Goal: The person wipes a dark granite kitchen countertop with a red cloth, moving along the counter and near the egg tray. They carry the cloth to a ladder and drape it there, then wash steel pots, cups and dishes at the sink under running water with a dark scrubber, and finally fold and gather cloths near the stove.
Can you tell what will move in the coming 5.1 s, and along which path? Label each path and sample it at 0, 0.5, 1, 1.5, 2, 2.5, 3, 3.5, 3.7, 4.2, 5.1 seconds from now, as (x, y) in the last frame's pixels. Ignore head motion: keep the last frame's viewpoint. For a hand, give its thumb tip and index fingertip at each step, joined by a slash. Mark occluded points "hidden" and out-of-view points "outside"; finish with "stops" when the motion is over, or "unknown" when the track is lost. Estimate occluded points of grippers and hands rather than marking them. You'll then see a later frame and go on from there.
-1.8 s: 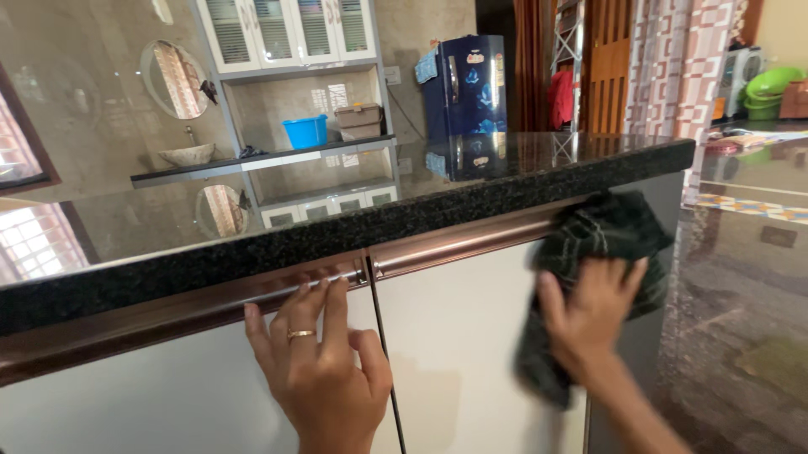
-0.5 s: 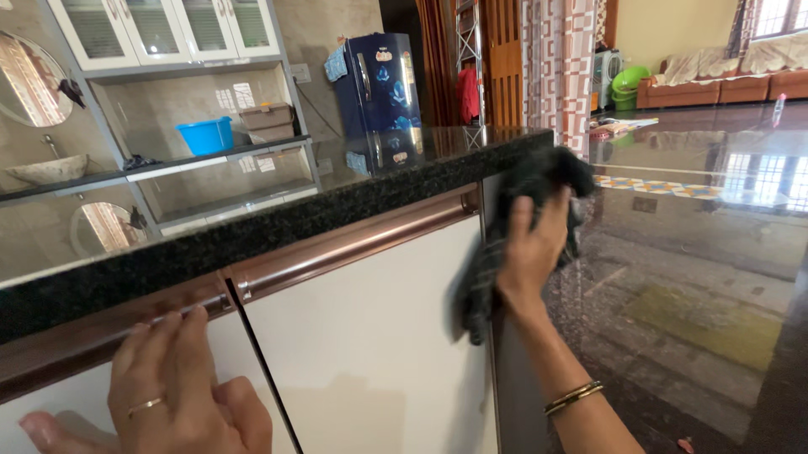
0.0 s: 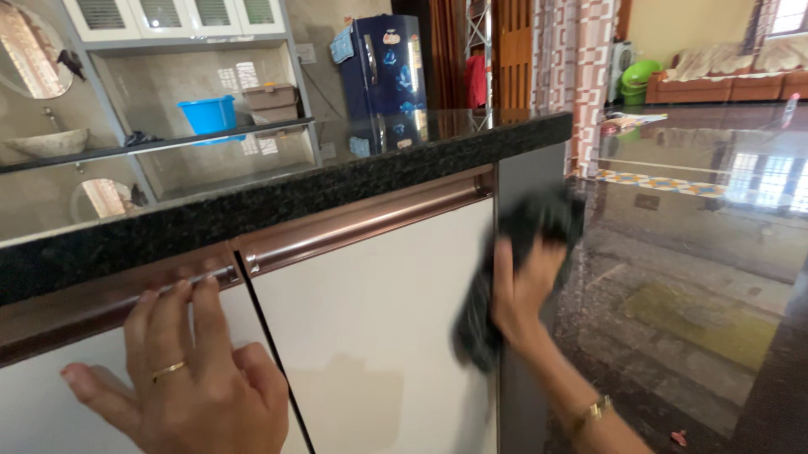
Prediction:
dark green plaid cloth: (518, 265) (465, 406) (766, 399) outside (663, 66) (618, 78) (505, 106) (506, 73) (486, 75) (452, 80) (447, 105)
left hand: (222, 361)/(196, 293) (305, 374)/(282, 321) outside/(599, 413) outside (661, 39)/(656, 47) (594, 65)/(590, 71) (501, 101)/(498, 103) (495, 60)/(498, 62) (473, 64)/(474, 65) (446, 75)/(447, 76) (444, 99)/(439, 103)
right hand: (496, 257)/(521, 230) (480, 428)/(452, 408) (782, 351)/(701, 347) outside (689, 73)/(674, 78) (650, 78)/(648, 79) (565, 67)/(563, 68) (521, 81)/(517, 80) (503, 78)/(502, 82) (490, 69)/(484, 74) (478, 72)/(473, 84)

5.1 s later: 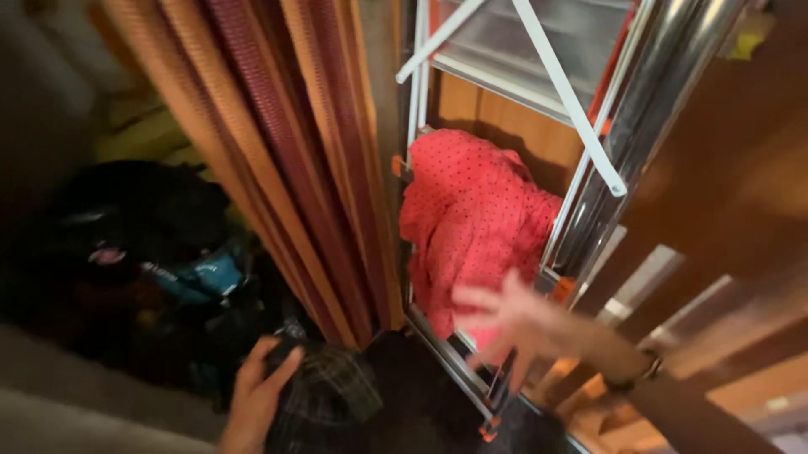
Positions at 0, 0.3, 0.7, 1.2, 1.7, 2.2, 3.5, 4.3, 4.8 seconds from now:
dark green plaid cloth: (326, 385) (379, 312) (481, 285) outside hidden hidden hidden hidden hidden
red dotted cloth: (473, 227) (473, 227) (469, 205) (544, 413) hidden hidden hidden hidden hidden
left hand: (301, 345)/(285, 342) (445, 264)/(419, 241) (479, 224)/(479, 226) outside unknown
right hand: (500, 287)/(456, 302) (671, 264)/(537, 237) outside unknown

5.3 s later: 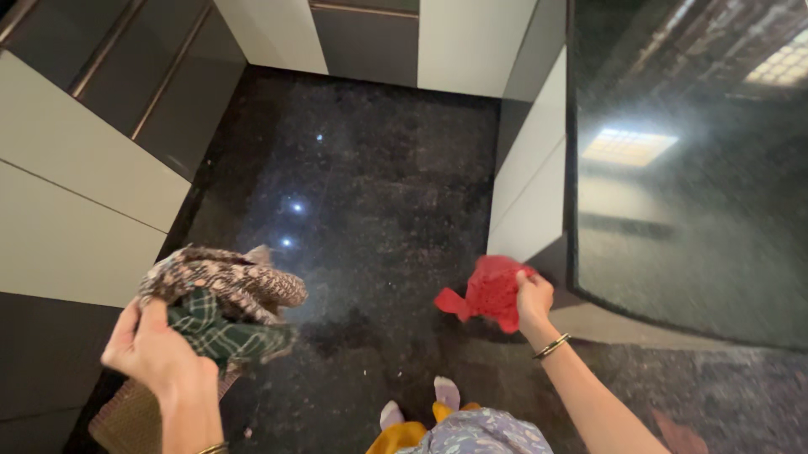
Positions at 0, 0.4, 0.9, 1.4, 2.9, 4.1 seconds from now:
dark green plaid cloth: (225, 330) (217, 239) (162, 45) outside outside outside
red dotted cloth: (495, 290) (376, 233) stops
brown floral cloth: (227, 277) (252, 212) (200, 25) outside outside outside
left hand: (156, 292)/(156, 280) (142, 200)/(143, 190) outside outside outside outside
right hand: (520, 270)/(522, 269) (373, 171)/(369, 171) outside outside outside outside

